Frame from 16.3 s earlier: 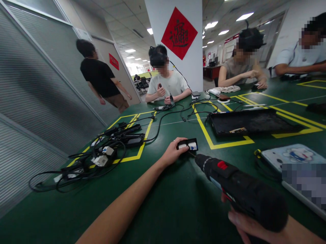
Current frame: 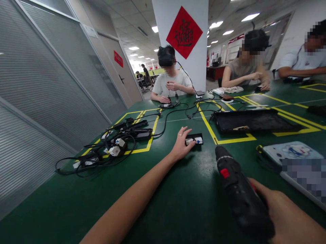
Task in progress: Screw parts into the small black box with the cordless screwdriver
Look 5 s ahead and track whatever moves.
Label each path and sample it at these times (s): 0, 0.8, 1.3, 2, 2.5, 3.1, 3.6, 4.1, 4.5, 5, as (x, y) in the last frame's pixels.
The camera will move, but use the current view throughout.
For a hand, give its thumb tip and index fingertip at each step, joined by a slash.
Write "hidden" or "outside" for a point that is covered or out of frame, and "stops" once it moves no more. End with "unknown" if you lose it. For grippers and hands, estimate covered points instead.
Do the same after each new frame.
black and red cordless screwdriver: (240, 193) (211, 194) stops
small black plastic part: hidden hidden hidden hidden hidden hidden (185, 137) (137, 166) (135, 166) (134, 170)
left hand: (195, 143)/(193, 131) (195, 147)/(197, 139) (195, 147)/(197, 140) (194, 147)/(196, 139) (193, 147)/(196, 139) (194, 147)/(196, 139) (185, 142)/(184, 134) (133, 167)/(141, 162) (131, 168)/(135, 165) (133, 164)/(138, 156)
right hand: (242, 207)/(232, 188) (206, 152)/(208, 145) (204, 146)/(203, 143) (200, 150)/(197, 143) (199, 150)/(196, 142) (200, 150)/(197, 142) (201, 149)/(198, 140) (201, 149)/(199, 140) (201, 149)/(199, 141) (202, 149)/(199, 144)

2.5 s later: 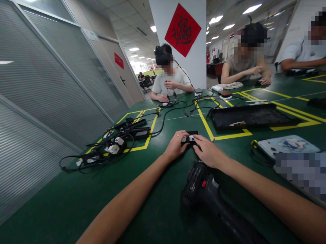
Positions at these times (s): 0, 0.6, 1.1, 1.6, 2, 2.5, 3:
small black plastic part: hidden hidden (177, 133) (132, 162) (131, 163) (129, 166) (129, 166)
left hand: (188, 143)/(190, 136) (189, 143)/(190, 135) (179, 139)/(178, 131) (130, 164)/(137, 158) (128, 165)/(132, 162) (130, 160)/(134, 153) (190, 142)/(194, 135)

